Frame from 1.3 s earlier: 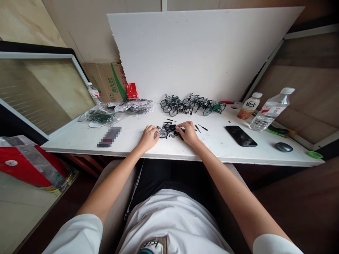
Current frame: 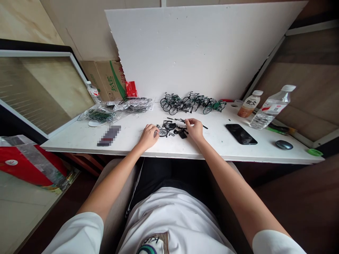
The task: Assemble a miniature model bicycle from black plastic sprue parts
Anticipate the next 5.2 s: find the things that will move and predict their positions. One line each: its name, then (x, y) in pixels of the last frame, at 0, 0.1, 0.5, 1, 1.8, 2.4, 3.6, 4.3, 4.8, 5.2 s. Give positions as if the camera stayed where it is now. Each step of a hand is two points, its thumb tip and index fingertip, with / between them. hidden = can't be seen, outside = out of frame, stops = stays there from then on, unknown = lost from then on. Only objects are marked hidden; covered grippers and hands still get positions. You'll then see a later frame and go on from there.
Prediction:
small silver model handlebar: hidden hidden hidden hidden (164, 118) (150, 126) (160, 127) (163, 128) stops
tiny black handlebar grip: hidden (192, 125) (189, 125) (185, 127) (184, 127) (183, 127) (170, 123) (166, 125) stops
left hand: (157, 133)/(160, 133) (157, 133)/(160, 133) (158, 133)/(160, 133) (168, 123)/(170, 123) (166, 118)/(164, 118) (154, 128)/(148, 128) (162, 125)/(160, 126) (164, 127)/(165, 124) (165, 129)/(166, 125) (165, 130)/(166, 128)
right hand: (186, 119)/(184, 122) (187, 120)/(186, 123) (185, 126)/(184, 125) (182, 127)/(179, 127) (181, 127)/(178, 127) (180, 128)/(177, 128) (169, 122)/(169, 124) (167, 126)/(172, 121) (170, 124)/(178, 119) (171, 127)/(178, 129)

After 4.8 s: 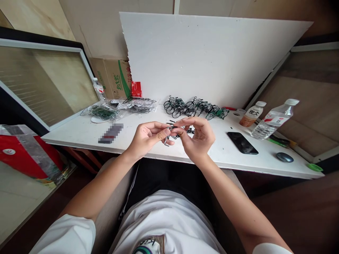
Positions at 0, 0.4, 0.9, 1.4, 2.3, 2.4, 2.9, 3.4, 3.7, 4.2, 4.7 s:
small silver model handlebar: (168, 131) (169, 132) (166, 131) (166, 130) (166, 131) (165, 131) (164, 132) (166, 131) (165, 133) (162, 135) (160, 144)
left hand: (170, 131)/(171, 128) (171, 132)/(171, 131) (168, 130)/(169, 124) (167, 130)/(169, 125) (168, 132)/(171, 129) (168, 133)/(171, 129) (167, 135)/(170, 129) (167, 133)/(169, 126) (167, 132)/(167, 131) (169, 130)/(164, 133) (169, 137)/(161, 140)
right hand: (176, 127)/(184, 123) (177, 130)/(184, 133) (171, 132)/(178, 130) (172, 133)/(190, 121) (172, 134)/(190, 124) (172, 134)/(192, 123) (170, 135)/(186, 128) (172, 131)/(174, 128) (171, 132)/(172, 131) (167, 135)/(168, 134) (164, 144)/(168, 144)

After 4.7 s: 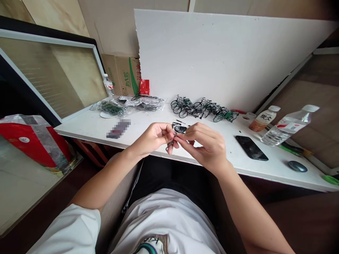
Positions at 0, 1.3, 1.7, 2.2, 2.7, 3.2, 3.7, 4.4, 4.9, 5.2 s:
small silver model handlebar: (171, 143) (179, 145) (180, 151) (179, 147) (159, 116) (168, 123) (171, 125) (169, 120) (171, 123) (172, 126)
tiny black handlebar grip: hidden hidden hidden hidden (159, 112) (167, 118) (169, 118) (169, 113) (170, 115) (169, 118)
left hand: (181, 136)/(171, 139) (179, 141)/(179, 146) (183, 149)/(183, 154) (183, 145)/(182, 146) (166, 114)/(160, 113) (173, 121)/(170, 124) (178, 129)/(174, 124) (176, 125)/(173, 120) (180, 128)/(174, 123) (181, 128)/(174, 125)
right hand: (175, 143)/(179, 142) (182, 149)/(187, 150) (182, 153)/(188, 160) (178, 150)/(184, 152) (176, 138)/(174, 138) (175, 139)/(173, 139) (176, 134)/(175, 130) (184, 134)/(186, 114) (184, 133)/(186, 121) (181, 136)/(180, 133)

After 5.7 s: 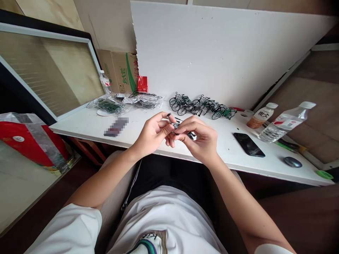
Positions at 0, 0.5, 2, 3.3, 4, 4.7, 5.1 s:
small silver model handlebar: (171, 125) (172, 126) (164, 135) (175, 125) (178, 133) (178, 130) (175, 129)
tiny black handlebar grip: (168, 115) (168, 117) (157, 132) hidden hidden hidden hidden
tiny black handlebar grip: (175, 133) (175, 135) (168, 137) (180, 128) (181, 135) stops
left hand: (179, 125)/(173, 123) (181, 127)/(173, 124) (167, 131)/(164, 130) (178, 127)/(175, 127) (181, 134)/(175, 137) (179, 130)/(176, 129) (179, 130)/(163, 126)
right hand: (174, 138)/(177, 134) (170, 144)/(177, 138) (168, 140)/(172, 143) (182, 130)/(181, 127) (183, 133)/(181, 134) (183, 132)/(180, 124) (181, 137)/(174, 126)

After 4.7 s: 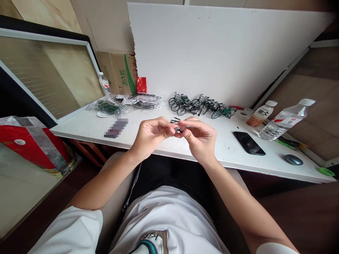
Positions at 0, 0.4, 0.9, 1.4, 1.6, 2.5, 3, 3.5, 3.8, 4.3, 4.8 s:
small silver model handlebar: (176, 130) (174, 130) (176, 133) (177, 134) (175, 135) (175, 120) (170, 121) (168, 121) (170, 122) (170, 123) (165, 120)
left hand: (177, 130)/(175, 129) (177, 130)/(162, 127) (179, 135)/(159, 133) (181, 139)/(159, 137) (181, 140)/(155, 139) (172, 119)/(168, 115) (172, 121)/(172, 124) (169, 122)/(169, 121) (170, 124)/(170, 123) (171, 126)/(170, 123) (167, 124)/(164, 117)
right hand: (181, 132)/(179, 124) (180, 137)/(173, 126) (185, 134)/(168, 130) (185, 136)/(171, 135) (182, 135)/(171, 135) (178, 124)/(176, 122) (172, 129)/(170, 125) (174, 134)/(168, 128) (175, 137)/(169, 131) (177, 135)/(171, 134) (185, 129)/(180, 127)

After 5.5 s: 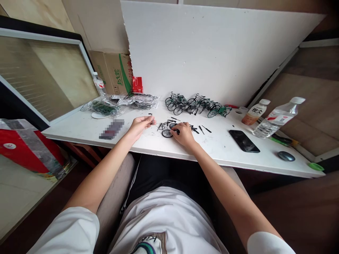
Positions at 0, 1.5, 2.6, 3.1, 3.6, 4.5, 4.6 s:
small silver model handlebar: (151, 119) (152, 125) stops
left hand: (154, 116)/(154, 119) (153, 125)/(151, 122) (154, 125)/(152, 123) (155, 126)/(153, 124) (156, 126)/(154, 124) (154, 123)/(152, 123) (154, 123)/(152, 123)
right hand: (171, 131)/(172, 130) (166, 125)/(163, 121) (173, 129)/(168, 128) (171, 127)/(166, 123) (170, 125)/(166, 124) (167, 124)/(164, 127) (167, 124)/(165, 126)

